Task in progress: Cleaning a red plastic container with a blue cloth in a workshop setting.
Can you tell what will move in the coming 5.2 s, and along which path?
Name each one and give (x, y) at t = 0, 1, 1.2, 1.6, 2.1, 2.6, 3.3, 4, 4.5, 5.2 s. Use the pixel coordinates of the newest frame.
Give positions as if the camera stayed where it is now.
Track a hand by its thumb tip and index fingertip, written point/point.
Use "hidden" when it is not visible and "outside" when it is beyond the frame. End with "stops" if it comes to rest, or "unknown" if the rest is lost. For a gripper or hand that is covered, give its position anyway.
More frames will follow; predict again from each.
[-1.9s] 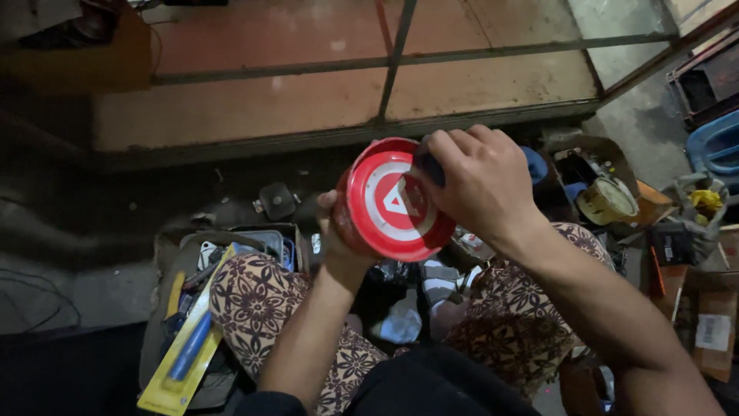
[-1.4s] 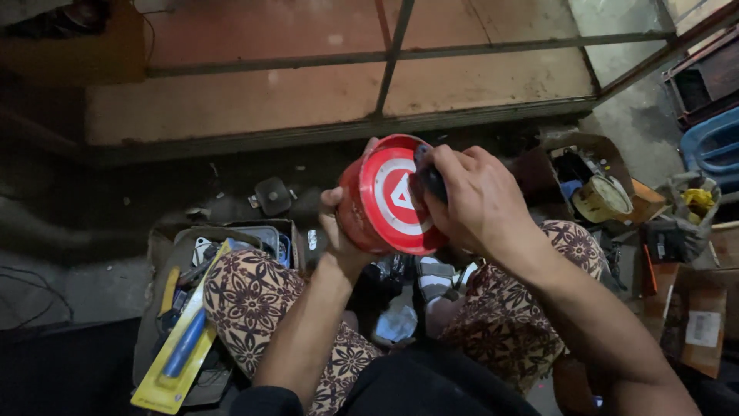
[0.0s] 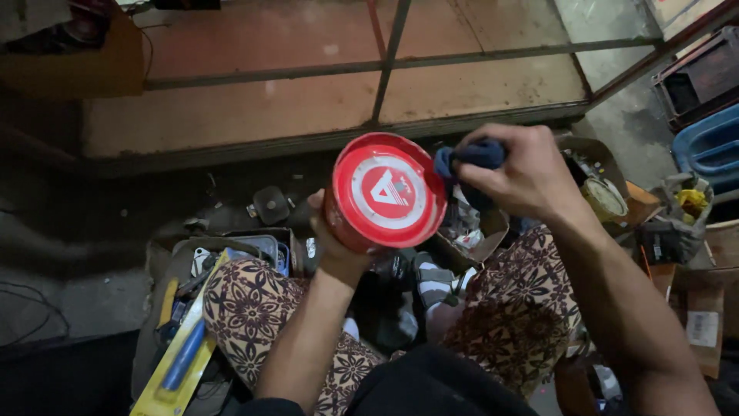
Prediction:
red round container with white A logo: (386, 193) (375, 193) (370, 185) (360, 176) (350, 183) (376, 187) (415, 174) (420, 158) (422, 182) (409, 191)
blue cloth: (470, 158) (450, 216) (490, 150) (376, 197) (391, 214) (417, 155) (475, 143) (475, 122) (459, 130) (437, 129)
left hand: (322, 203)/(353, 176) (315, 200)/(334, 151) (306, 200)/(327, 152) (311, 206)/(334, 161) (305, 201)/(334, 161) (313, 194)/(336, 169) (395, 176)/(371, 148) (355, 157)/(358, 151) (400, 205)/(384, 160) (366, 190)/(371, 165)
right hand: (463, 173)/(460, 153) (445, 228)/(432, 210) (482, 159)/(477, 141) (341, 232)/(345, 228) (398, 216)/(403, 207) (432, 140)/(418, 125) (478, 145)/(468, 126) (450, 136)/(463, 103) (477, 110)/(470, 111) (451, 129)/(431, 118)

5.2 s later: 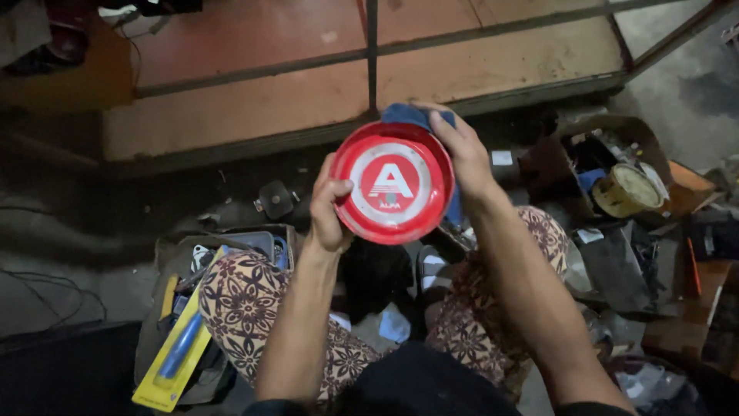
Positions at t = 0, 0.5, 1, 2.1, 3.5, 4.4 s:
red round container with white A logo: (391, 184) (412, 240) (394, 189) (411, 144) (391, 193) (411, 165)
blue cloth: (416, 117) (384, 171) (329, 153) (350, 195) (332, 159) (343, 181)
left hand: (346, 185)/(355, 158) (363, 229)/(375, 202) (352, 182)/(362, 186) (354, 183)/(374, 189) (343, 173)/(359, 148) (326, 157)/(368, 149)
right hand: (427, 117)/(412, 105) (406, 152)/(372, 128) (443, 115)/(422, 105) (451, 141)/(449, 111) (440, 165)/(439, 185) (465, 148)/(431, 137)

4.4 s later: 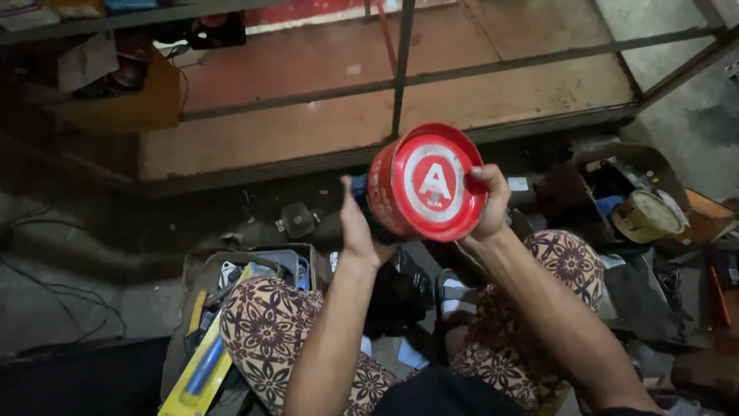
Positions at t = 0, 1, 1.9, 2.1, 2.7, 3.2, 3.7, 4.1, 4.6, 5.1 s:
red round container with white A logo: (426, 183) (396, 203) (400, 179) (417, 164) (412, 203) (360, 167) (355, 173) (317, 173) (345, 176) (352, 180)
blue cloth: (363, 196) hidden hidden (374, 207) (394, 276) (402, 243) (409, 211) (416, 185) (415, 192) (412, 200)
left hand: (347, 175)/(386, 167) (399, 209)/(385, 171) (331, 175)/(367, 165) (343, 181)/(379, 172) (319, 196)/(377, 179) (326, 212)/(348, 173) (317, 209)/(344, 173) (296, 232)/(320, 200) (290, 237)/(317, 208) (314, 204)/(348, 174)
right hand: (477, 167)/(445, 157) (434, 224)/(443, 147) (390, 228)/(421, 179) (404, 208)/(439, 162) (422, 266)/(440, 207) (351, 259)/(419, 161) (392, 197)/(407, 159) (448, 184)/(427, 161) (368, 242)/(401, 197) (391, 218)/(406, 202)

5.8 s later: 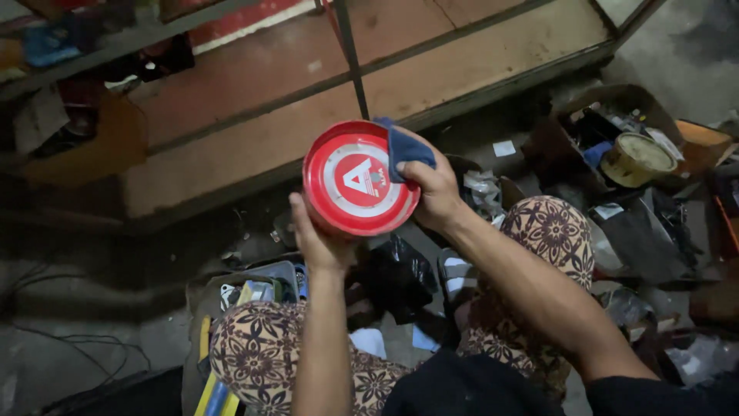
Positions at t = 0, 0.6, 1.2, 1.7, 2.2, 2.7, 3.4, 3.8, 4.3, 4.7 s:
red round container with white A logo: (361, 180) (378, 204) (356, 194) (402, 262) (360, 194) (391, 246) (393, 229) (375, 198) (384, 212) (362, 203)
blue cloth: (406, 150) (404, 154) (398, 158) (394, 203) (397, 159) (387, 191) (399, 178) (407, 159) (396, 167) (399, 166)
left hand: (291, 196)/(311, 174) (351, 232)/(353, 199) (332, 207)/(310, 197) (370, 236)/(383, 220) (344, 222)/(327, 197) (354, 214)/(350, 191) (361, 230)/(365, 199) (310, 201)/(332, 190) (361, 222)/(354, 195) (297, 214)/(326, 197)
right hand: (394, 170)/(396, 125) (394, 161)/(386, 145) (380, 175)/(384, 141) (395, 230)/(371, 198) (388, 168)/(385, 145) (390, 216)/(374, 188) (387, 190)/(376, 176) (388, 175)/(389, 145) (387, 164)/(380, 151) (380, 180)/(379, 146)

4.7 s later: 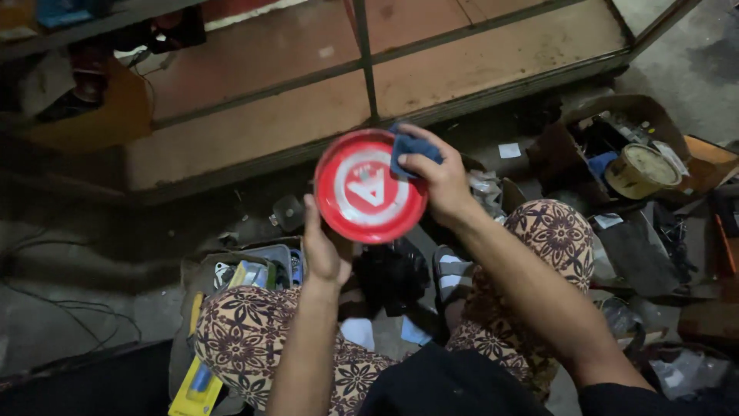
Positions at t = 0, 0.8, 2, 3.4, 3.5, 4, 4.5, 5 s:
red round container with white A logo: (371, 187) (380, 222) (371, 190) (396, 234) (392, 226) (369, 187) (357, 195) (350, 197)
blue cloth: (412, 153) (403, 171) (410, 155) (405, 188) (403, 179) (417, 164) (413, 167) hidden
left hand: (304, 193)/(334, 178) (309, 195)/(334, 192) (317, 196)/(323, 185) (360, 224)/(372, 194) (346, 208)/(350, 193) (334, 196)/(332, 175) (309, 207)/(323, 183) (303, 205)/(317, 180)
right hand: (392, 165)/(393, 129) (385, 189)/(384, 154) (390, 166)/(397, 133) (398, 196)/(381, 170) (397, 194)/(383, 162) (404, 146)/(392, 133) (427, 145)/(391, 142) (413, 152)/(375, 165)

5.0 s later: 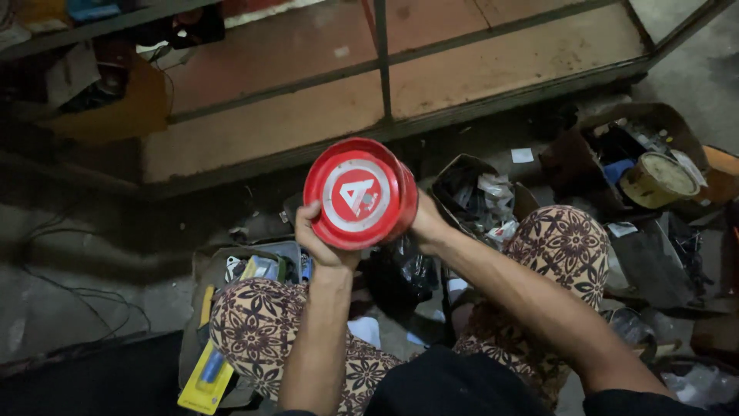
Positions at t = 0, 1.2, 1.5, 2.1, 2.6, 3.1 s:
red round container with white A logo: (360, 194) (345, 180) (301, 174) (189, 160) (202, 148) (224, 124)
blue cloth: hidden (402, 239) (401, 224) (449, 209) (441, 206) (451, 209)
left hand: (313, 200)/(328, 176) (381, 224)/(294, 169) (328, 212)/(237, 176) (223, 206)/(108, 182) (230, 169)/(145, 167) (248, 129)/(185, 133)
right hand: (424, 150)/(385, 163) (409, 156)/(387, 180) (391, 208)/(381, 205) (449, 225)/(443, 209) (444, 221)/(437, 203) (459, 209)/(446, 193)

